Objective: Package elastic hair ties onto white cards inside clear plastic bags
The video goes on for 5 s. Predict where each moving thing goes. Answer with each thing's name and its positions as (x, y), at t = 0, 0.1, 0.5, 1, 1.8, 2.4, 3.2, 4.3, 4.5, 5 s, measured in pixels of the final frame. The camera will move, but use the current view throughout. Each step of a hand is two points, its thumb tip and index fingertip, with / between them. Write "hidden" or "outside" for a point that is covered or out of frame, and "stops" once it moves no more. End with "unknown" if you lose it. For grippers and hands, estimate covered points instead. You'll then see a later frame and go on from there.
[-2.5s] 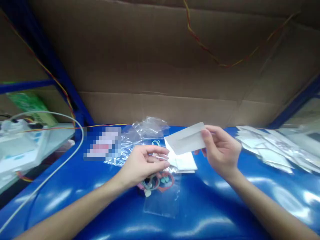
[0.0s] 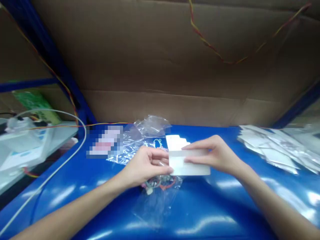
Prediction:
clear plastic bag: (158, 197) (158, 202) (160, 194) (158, 194) (161, 196) (164, 188) (171, 178) (151, 142) (151, 144) (150, 145)
white card: (189, 163) (191, 157) (192, 162) (184, 161) (182, 157) (167, 171) (172, 176) (151, 146) (152, 147) (150, 149)
left hand: (175, 173)/(178, 160) (175, 173)/(177, 159) (174, 172)/(177, 157) (175, 169)/(177, 159) (176, 170)/(178, 158) (172, 156)/(170, 143) (162, 142)/(167, 130) (148, 130)/(144, 127) stops
right hand: (186, 160)/(182, 150) (188, 154)/(185, 144) (189, 162)/(184, 150) (183, 156)/(181, 136) (186, 144)/(185, 136) (172, 170)/(164, 148) (179, 157)/(179, 159) (167, 175)/(164, 168) (164, 170)/(159, 167) (172, 152)/(171, 153)

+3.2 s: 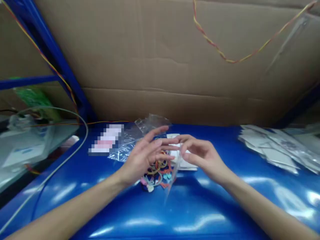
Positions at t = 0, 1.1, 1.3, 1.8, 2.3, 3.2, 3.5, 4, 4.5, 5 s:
clear plastic bag: (173, 176) (153, 140) (153, 142) (152, 143) (168, 181) (168, 184) (170, 180) (172, 178) (170, 176) (171, 175)
white card: (174, 173) (153, 144) (153, 146) (152, 147) (167, 185) (167, 187) (170, 183) (172, 181) stops
yellow hair tie: hidden hidden hidden (171, 147) (179, 148) (171, 153) (168, 154) (175, 151) (170, 148) (169, 149)
left hand: (164, 140)/(169, 129) (150, 128)/(146, 125) (151, 129)/(147, 127) (150, 128)/(147, 125) (172, 158)/(168, 155) (173, 158)/(167, 154) (174, 159)/(173, 152) (173, 159)/(172, 159) (172, 158)/(172, 157) (174, 158)/(167, 141)
right hand: (180, 155)/(181, 157) (168, 173)/(165, 166) (166, 169)/(160, 165) (174, 150)/(172, 151) (180, 148)/(178, 148) (175, 164)/(172, 160) (176, 161)/(173, 160) (176, 160)/(173, 144) (176, 159)/(175, 151) (175, 162)/(174, 160)

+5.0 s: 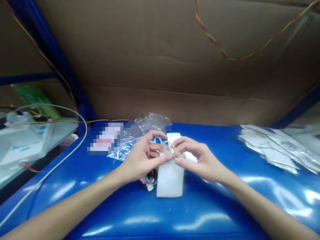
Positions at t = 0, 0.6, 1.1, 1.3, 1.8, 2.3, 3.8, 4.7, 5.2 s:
clear plastic bag: (170, 175) (174, 185) (172, 181) (172, 181) (171, 181) (168, 181) (171, 158) (168, 160) (167, 155)
white card: (170, 178) (174, 189) (171, 185) (172, 185) (170, 185) (167, 186) (171, 160) (168, 161) (167, 156)
yellow hair tie: (169, 149) (179, 161) (179, 159) (180, 159) (177, 167) (171, 176) (171, 158) (168, 157) (166, 151)
left hand: (174, 157)/(167, 140) (177, 160)/(179, 160) (175, 157)/(178, 155) (174, 154)/(179, 148) (174, 153)/(177, 150) (174, 153)/(177, 150) (168, 148)/(168, 140) (168, 143)/(161, 146) (164, 138)/(159, 140)
right hand: (175, 161)/(174, 160) (175, 174)/(181, 174) (176, 164)/(174, 155) (177, 168)/(172, 158) (176, 175)/(172, 158) (178, 194)/(169, 171) (180, 147)/(178, 138) (177, 150)/(174, 151) (176, 150)/(174, 149)

